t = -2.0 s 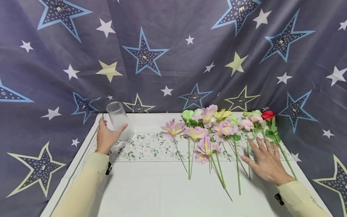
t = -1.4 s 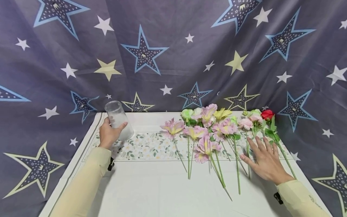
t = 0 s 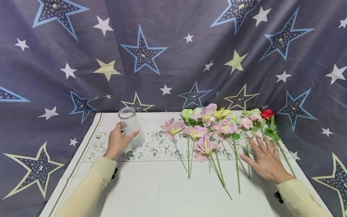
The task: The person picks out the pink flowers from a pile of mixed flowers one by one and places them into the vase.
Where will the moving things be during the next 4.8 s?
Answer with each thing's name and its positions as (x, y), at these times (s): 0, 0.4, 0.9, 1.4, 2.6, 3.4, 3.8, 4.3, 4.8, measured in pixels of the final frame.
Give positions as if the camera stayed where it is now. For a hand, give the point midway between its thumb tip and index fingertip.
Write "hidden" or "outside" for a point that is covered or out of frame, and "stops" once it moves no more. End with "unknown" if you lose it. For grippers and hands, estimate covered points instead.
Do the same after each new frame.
frosted glass vase: (132, 127) (136, 130) (139, 134) stops
left hand: (127, 126) (132, 128) (136, 134) (136, 135) (132, 150) (142, 157) (150, 159) (156, 160) (158, 160)

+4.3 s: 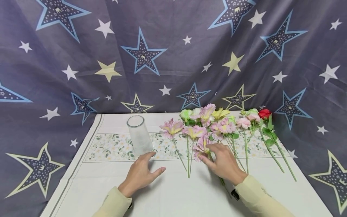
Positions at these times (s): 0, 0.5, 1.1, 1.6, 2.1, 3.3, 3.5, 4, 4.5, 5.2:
pink and yellow flower: (172, 130) (172, 130) (172, 130) (172, 130) (172, 130) (173, 127) (173, 124) (176, 119) (174, 116) (167, 117)
left hand: (156, 159) (158, 159) (158, 159) (158, 159) (158, 159) (157, 159) (157, 159) (160, 158) (162, 156) (164, 150)
right hand: (198, 151) (186, 154) (176, 152) (173, 157) (177, 159) (180, 157) (179, 157) (178, 155) (177, 157) (171, 161)

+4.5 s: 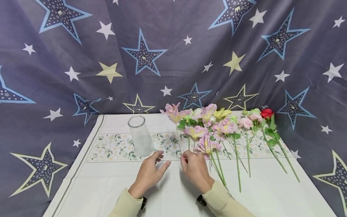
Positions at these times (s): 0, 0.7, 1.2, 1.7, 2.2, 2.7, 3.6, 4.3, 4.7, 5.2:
pink and yellow flower: (175, 116) (168, 117) (165, 119) (164, 119) (164, 117) (160, 112) (136, 97) (111, 79) (106, 75) (118, 86)
left hand: (163, 156) (165, 150) (167, 147) (166, 145) (164, 142) (159, 136) (141, 119) (124, 105) (120, 100) (126, 108)
right hand: (178, 157) (172, 161) (170, 162) (169, 164) (168, 160) (173, 154) (179, 152) stops

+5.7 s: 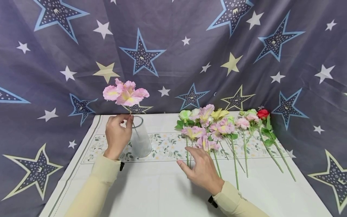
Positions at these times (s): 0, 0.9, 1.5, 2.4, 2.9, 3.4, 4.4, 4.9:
pink and yellow flower: (126, 96) (137, 114) stops
left hand: (128, 117) (127, 125) (129, 135) (149, 148) (157, 151) (157, 153) stops
right hand: (177, 153) (179, 153) (182, 151) (184, 151) (186, 156) (186, 161) (186, 162) (189, 160)

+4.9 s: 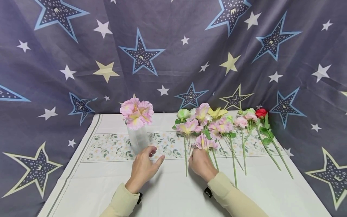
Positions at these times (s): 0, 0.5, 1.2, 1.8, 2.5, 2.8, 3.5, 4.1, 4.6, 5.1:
pink and yellow flower: (189, 128) (187, 122) (182, 117) (174, 119) (168, 122) (169, 122) (168, 119) (153, 118) (134, 114) (124, 108)
left hand: (157, 153) (158, 153) (160, 153) (165, 151) (169, 145) (169, 144) (167, 140) (153, 133) (136, 132) (129, 121)
right hand: (188, 158) (187, 155) (182, 154) (174, 157) (171, 161) (171, 161) (172, 156) (176, 152) stops

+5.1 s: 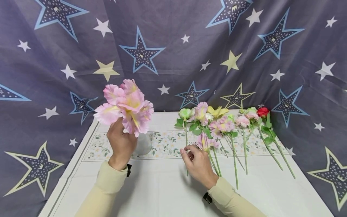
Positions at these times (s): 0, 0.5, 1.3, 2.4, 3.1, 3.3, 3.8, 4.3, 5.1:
pink and yellow flower: (124, 107) (112, 105) (121, 104) (118, 113) (122, 120) stops
left hand: (128, 121) (121, 116) (125, 121) (125, 127) (133, 137) (134, 140) (143, 147) (152, 149) (155, 149)
right hand: (177, 151) (177, 151) (177, 150) (178, 150) (179, 150) (180, 150) (184, 148) (191, 145) (205, 144)

